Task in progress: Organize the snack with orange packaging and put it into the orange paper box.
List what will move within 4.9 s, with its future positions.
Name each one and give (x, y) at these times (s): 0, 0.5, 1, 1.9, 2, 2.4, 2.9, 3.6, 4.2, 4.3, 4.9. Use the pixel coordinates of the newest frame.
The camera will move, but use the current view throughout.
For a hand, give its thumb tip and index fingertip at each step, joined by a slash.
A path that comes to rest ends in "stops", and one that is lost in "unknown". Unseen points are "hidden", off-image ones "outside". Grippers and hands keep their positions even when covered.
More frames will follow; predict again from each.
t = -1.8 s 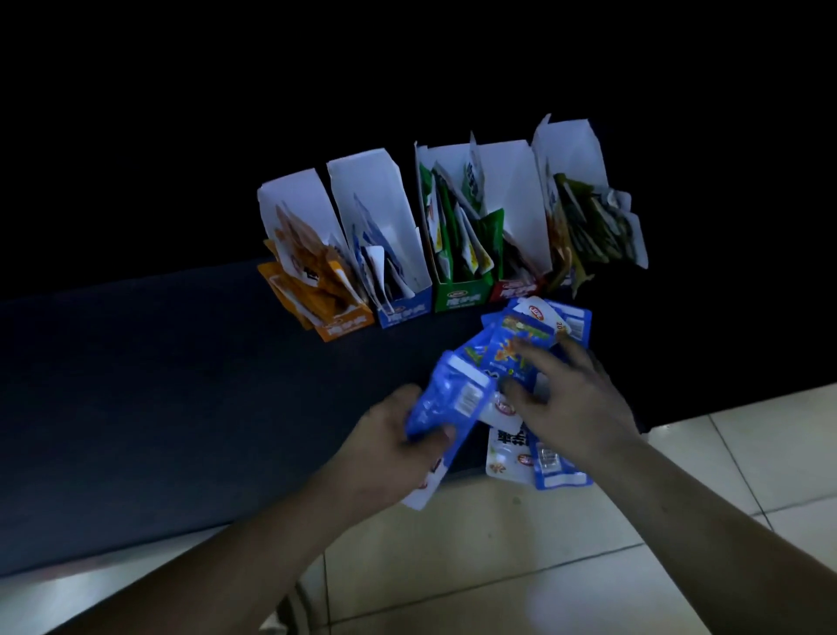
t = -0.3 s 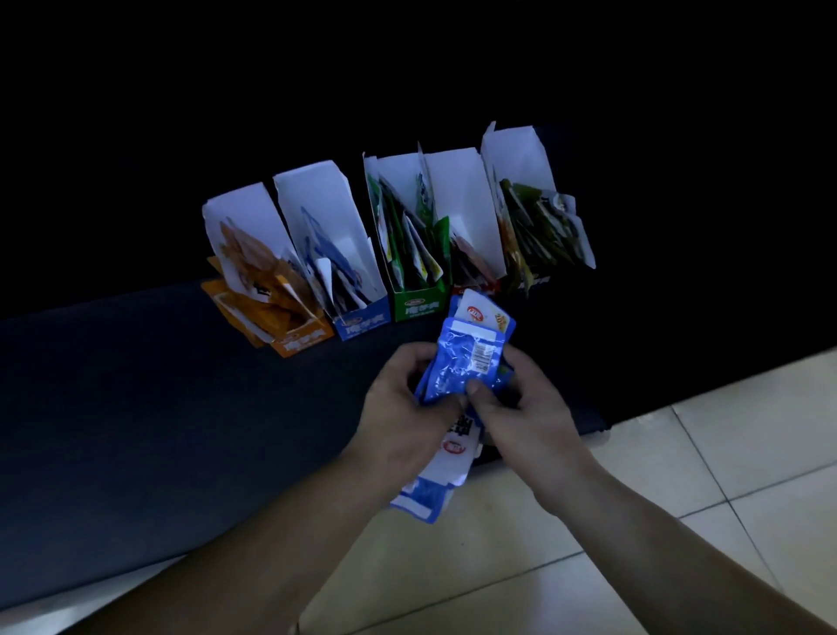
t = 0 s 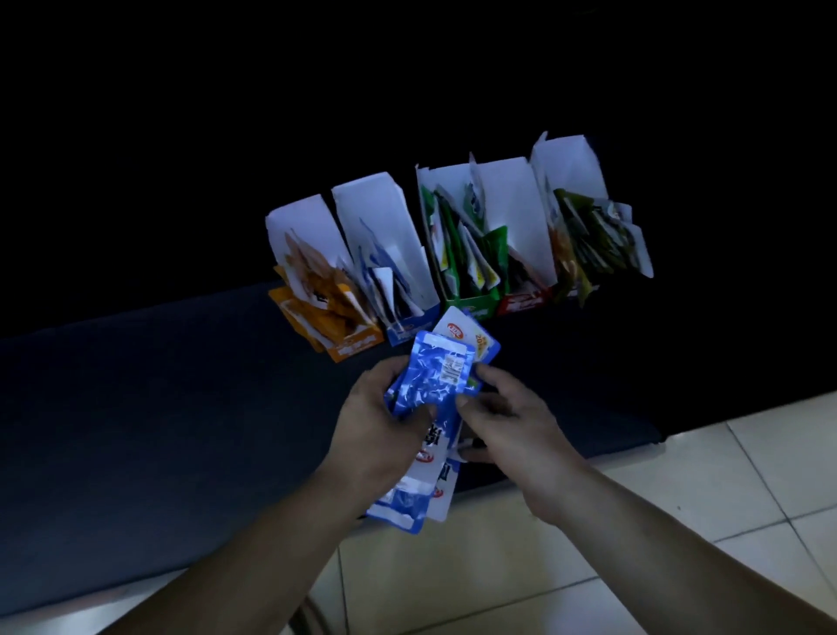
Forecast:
bunch of blue snack packets: (429, 412) (410, 407) (376, 270) (388, 280) (396, 274) (387, 266) (384, 257) stops
small bunch of blue snack packets: hidden hidden (431, 431) (431, 431) (431, 431) (431, 431) (435, 421) (438, 407) (338, 223) (351, 218) hidden
left hand: (436, 403)/(426, 360) (411, 407)/(399, 342) (376, 235)/(337, 171) (374, 273)/(356, 206) (366, 258)/(358, 205) (356, 238)/(341, 213) (402, 374)/(386, 350) (426, 417)/(416, 377) (340, 243)/(325, 205) (356, 229)/(340, 196) (341, 387)/(346, 339)
right hand: (460, 396)/(469, 362) (427, 374)/(448, 327) (401, 251)/(393, 204) (384, 259)/(383, 221) (396, 247)/(394, 223) (397, 330)/(401, 269) (452, 339)/(438, 320) (465, 413)/(443, 388) (371, 243)/(351, 207) (368, 234)/(351, 204) (376, 355)/(355, 324)

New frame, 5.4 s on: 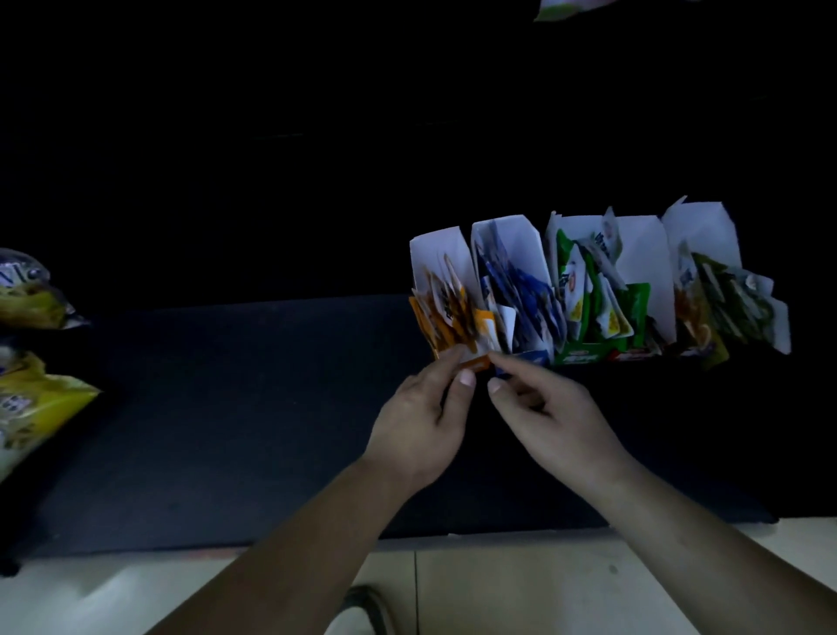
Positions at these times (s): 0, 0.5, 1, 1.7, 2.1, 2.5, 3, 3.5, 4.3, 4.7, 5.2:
orange paper box: (452, 304) (420, 397) (357, 534) (370, 502) (376, 485) (389, 472) (391, 430) (374, 410) (376, 451) (379, 460) (371, 468)
orange snack packet: hidden hidden hidden hidden hidden hidden hidden hidden hidden (342, 485) (313, 508)
left hand: (468, 376)/(462, 342) (421, 474)/(439, 467) (362, 553)/(382, 534) (362, 551)/(322, 502) (385, 485)/(359, 488) (406, 441)/(364, 445) (359, 402)/(347, 412) (335, 394)/(346, 399) (351, 411)/(364, 425) (356, 497)/(364, 437) (313, 481)/(304, 466)
right hand: (492, 384)/(485, 349) (455, 466)/(483, 467) (415, 534)/(445, 580) (399, 565)/(437, 565) (431, 436)/(418, 417) (413, 464)/(435, 461) (423, 444)/(429, 434) (407, 425)/(420, 425) (385, 449)/(401, 420) (377, 498)/(405, 414) (387, 481)/(410, 474)

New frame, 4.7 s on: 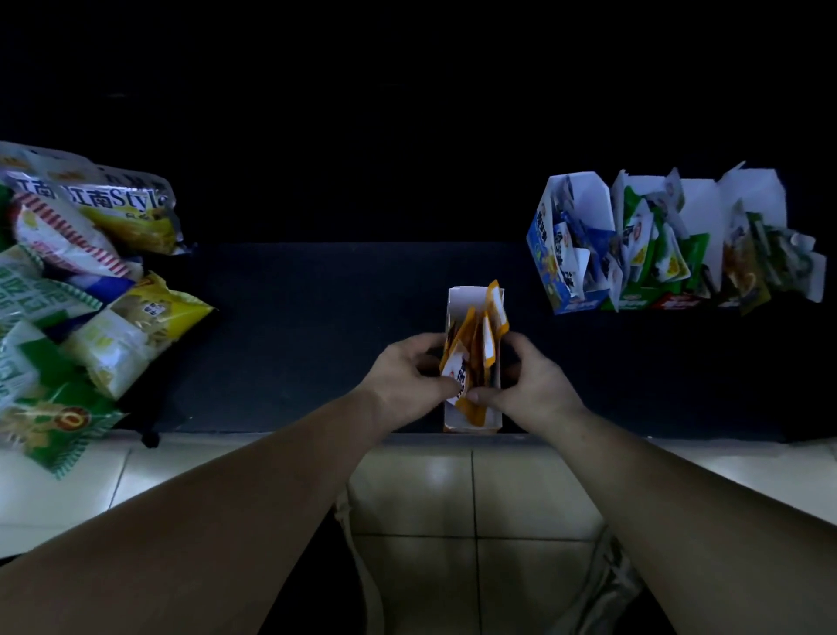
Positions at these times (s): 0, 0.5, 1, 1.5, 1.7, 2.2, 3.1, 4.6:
orange snack packet: (458, 371) (444, 381) (459, 398) (468, 415) (467, 424) (473, 422) (474, 430) hidden
orange snack packet: hidden hidden hidden hidden hidden (472, 346) (470, 352) (459, 388)
left hand: (460, 387)/(465, 342) (430, 369)/(425, 357) (444, 373)/(449, 378) (424, 373)/(421, 370) (449, 378)/(435, 382) (456, 419)/(468, 416) (454, 385)/(453, 339) (446, 363)/(449, 369)
right hand: (468, 395)/(488, 333) (481, 379)/(497, 377) (484, 393)/(479, 379) (477, 399)/(476, 399) (475, 410)/(480, 406) (483, 340)/(487, 347) (517, 351)/(534, 340) (488, 387)/(491, 384)

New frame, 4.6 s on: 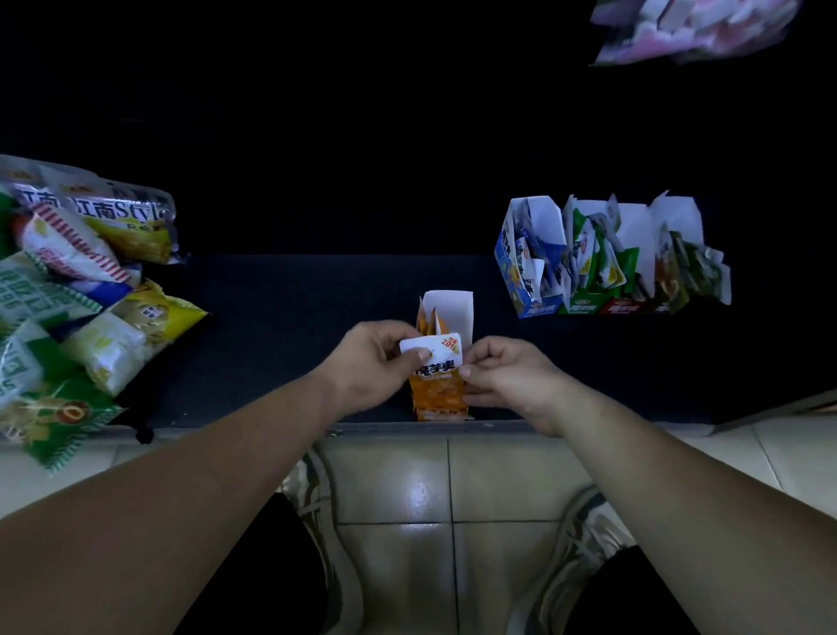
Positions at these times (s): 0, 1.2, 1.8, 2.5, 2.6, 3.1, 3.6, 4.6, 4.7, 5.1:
orange snack packet: (435, 371) (445, 404) (445, 404) hidden hidden hidden hidden hidden hidden hidden
orange snack packet: hidden (443, 351) (466, 323) (448, 369) (444, 384) (444, 395) stops
left hand: (424, 350)/(427, 356) (448, 313)/(439, 318) (426, 360)/(438, 331) (419, 378)/(413, 363) (422, 377)/(414, 370) (412, 325)/(423, 334) (421, 336)/(423, 325) (419, 324)/(411, 319) (423, 330)/(418, 312) (439, 326)/(418, 340)
right hand: (460, 372)/(462, 369) (455, 354)/(452, 358) (484, 322)/(489, 301) (466, 365)/(462, 352) (457, 384)/(454, 372) (450, 370)/(449, 369) (433, 357)/(458, 318) (451, 310)/(455, 292) (457, 303)/(458, 302) (465, 321)/(467, 305)

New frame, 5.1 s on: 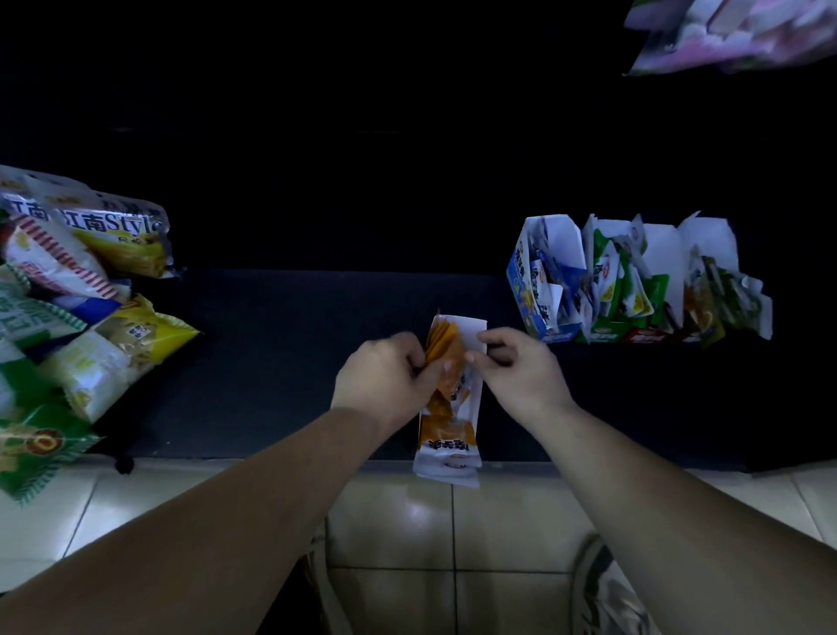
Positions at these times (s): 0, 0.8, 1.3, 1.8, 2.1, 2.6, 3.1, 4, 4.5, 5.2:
orange snack packet: (449, 363) (445, 325) (466, 361) (449, 440) (449, 440) hidden hidden hidden hidden hidden
orange snack packet: hidden hidden hidden (442, 360) (450, 356) (460, 381) (435, 391) (454, 424) hidden hidden
orange snack packet: hidden hidden hidden hidden hidden hidden hidden (482, 348) (452, 389) (456, 419)
left hand: (445, 359)/(421, 374) (416, 334)/(391, 279) (423, 360)/(413, 358) (394, 338)/(408, 343) (385, 339)/(397, 340) (401, 363)/(420, 354) (414, 364)/(416, 363) (405, 368)/(430, 370) (439, 338)/(424, 355) (423, 365)/(418, 375)
right hand: (473, 353)/(476, 335) (474, 340)/(481, 342) (481, 353)/(476, 340) (483, 364)/(474, 356) (474, 368)/(478, 367) (468, 361)/(467, 360) (457, 399)/(446, 398) (500, 326)/(497, 317) (476, 390)/(447, 361) (498, 380)/(474, 358)

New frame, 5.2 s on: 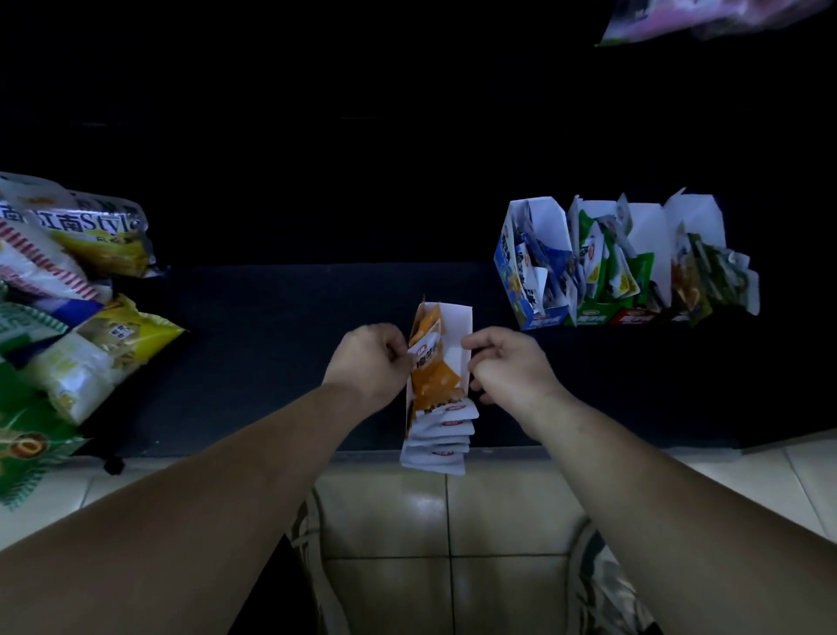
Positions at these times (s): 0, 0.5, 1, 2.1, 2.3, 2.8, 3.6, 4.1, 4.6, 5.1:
orange snack packet: (430, 359) (437, 359) (439, 397) (440, 395) (440, 395) hidden hidden hidden hidden hidden
pair of orange snack packets: hidden hidden (449, 352) (430, 301) (460, 329) (457, 334) (444, 351) (447, 378) (443, 375) hidden
left hand: (408, 353)/(403, 364) (424, 348)/(414, 354) (405, 339)/(419, 338) (388, 286)/(393, 282) (419, 342)/(402, 305) (442, 331)/(439, 312) (402, 385)/(413, 375) (430, 432)/(418, 367) (431, 443)/(430, 347) (446, 361)/(417, 324)
right hand: (484, 366)/(458, 344) (442, 336)/(443, 299) (471, 409)/(448, 400) (465, 315)/(472, 323) (482, 327)/(492, 311) (475, 311)/(494, 283) (475, 341)/(463, 329) (463, 385)/(453, 375) (462, 386)/(479, 320) (466, 347)/(502, 322)

